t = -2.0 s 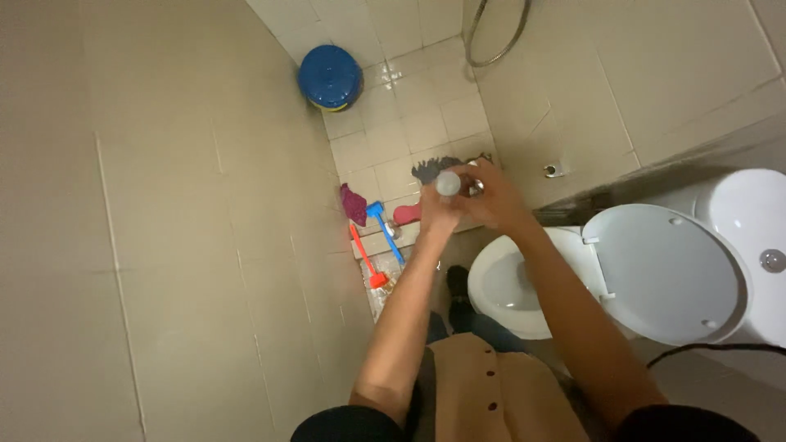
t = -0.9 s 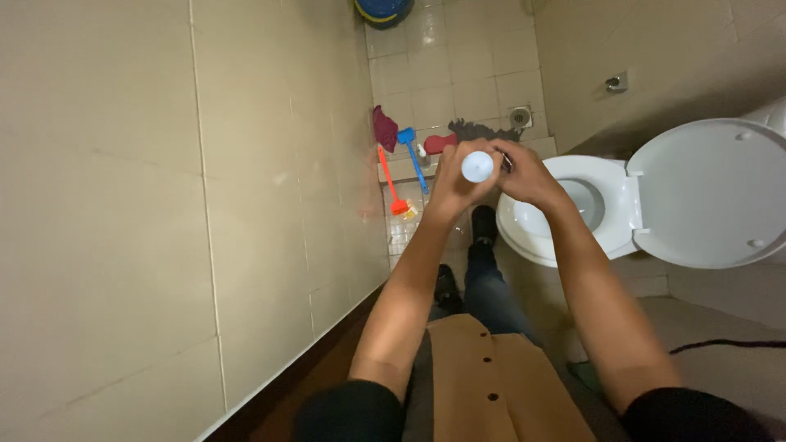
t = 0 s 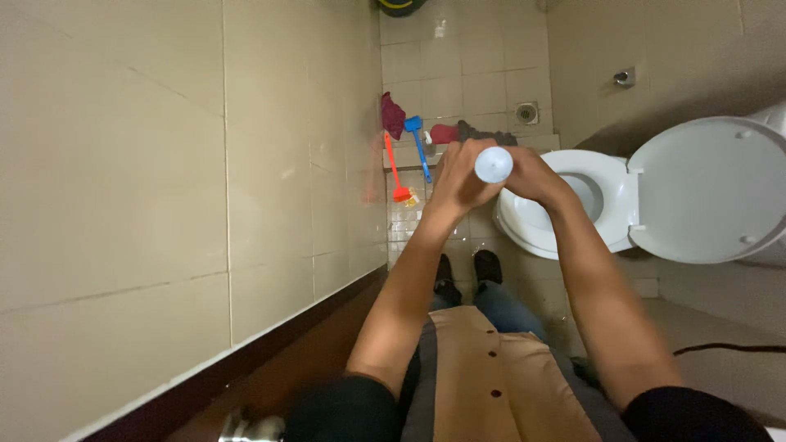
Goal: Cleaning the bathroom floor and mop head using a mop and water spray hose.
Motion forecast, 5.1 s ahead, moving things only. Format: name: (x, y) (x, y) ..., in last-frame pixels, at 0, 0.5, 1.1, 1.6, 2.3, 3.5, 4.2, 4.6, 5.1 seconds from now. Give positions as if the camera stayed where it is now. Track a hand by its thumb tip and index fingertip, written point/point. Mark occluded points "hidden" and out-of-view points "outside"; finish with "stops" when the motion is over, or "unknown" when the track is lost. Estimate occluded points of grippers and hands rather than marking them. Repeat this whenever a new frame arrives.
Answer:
gray mop with metal handle: (490, 162) (496, 176) (459, 211) (400, 237) (348, 229) (348, 221) (323, 214) stops
chrome spray nozzle with hose: hidden hidden hidden (440, 206) (405, 215) (407, 199) (458, 156) (498, 139) (499, 95)
left hand: (503, 169)/(494, 158) (501, 179)/(492, 180) (469, 191)/(456, 189) (427, 208)/(426, 217) (372, 196)/(365, 196) (380, 199)/(358, 216) (494, 184)/(467, 151) (508, 161)/(500, 127) (505, 120)/(505, 109)
right hand: (488, 169)/(487, 162) (488, 197)/(483, 187) (460, 226)/(460, 218) (425, 234)/(429, 226) (390, 228)/(389, 208) (399, 211)/(384, 187) (446, 154)/(433, 133) (490, 117)/(475, 105) (503, 114)/(489, 99)

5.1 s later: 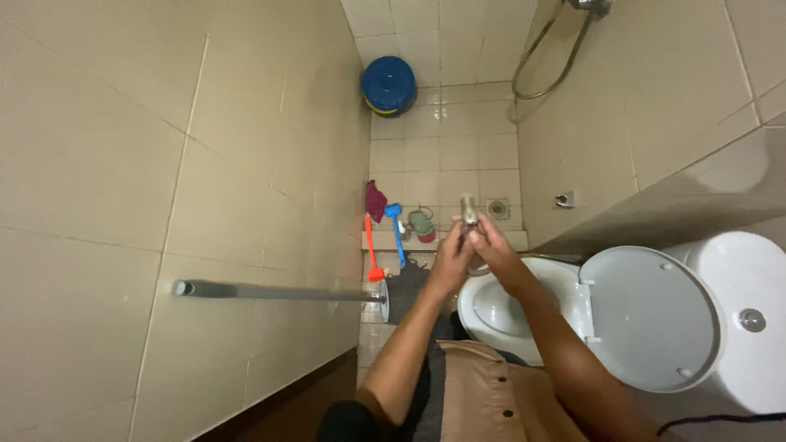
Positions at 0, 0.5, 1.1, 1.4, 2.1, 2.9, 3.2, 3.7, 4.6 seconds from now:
chrome spray nozzle with hose: (469, 214) (484, 237) (488, 238) (484, 243) (453, 245) (485, 238) (491, 244) stops
left hand: (474, 236)/(475, 223) (483, 253)/(484, 250) (488, 253)/(490, 251) (482, 259)/(485, 256) (452, 262)/(460, 260) (479, 255)/(485, 245) (489, 256)/(495, 245) (492, 260)/(495, 242) (488, 256)/(491, 240)
right hand: (472, 232)/(461, 215) (474, 260)/(470, 248) (478, 260)/(474, 252) (473, 263)/(469, 254) (441, 264)/(438, 247) (466, 262)/(471, 256) (475, 267)/(478, 255) (479, 267)/(481, 260) (479, 261)/(479, 260)

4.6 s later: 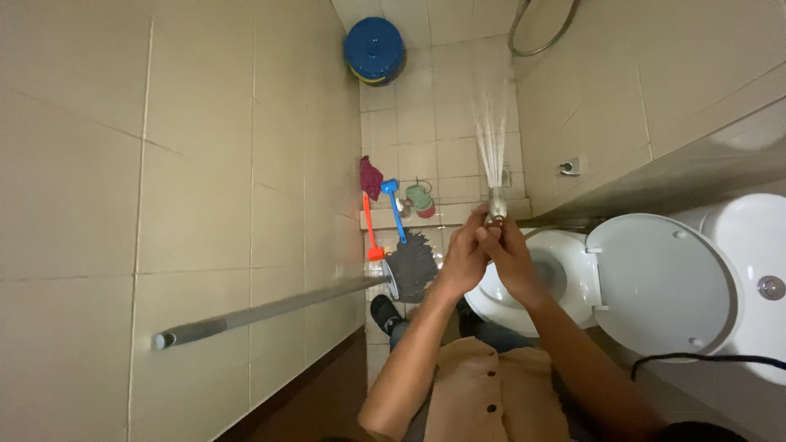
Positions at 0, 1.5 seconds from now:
right hand: (484, 232)/(484, 229) (472, 230)/(464, 212)

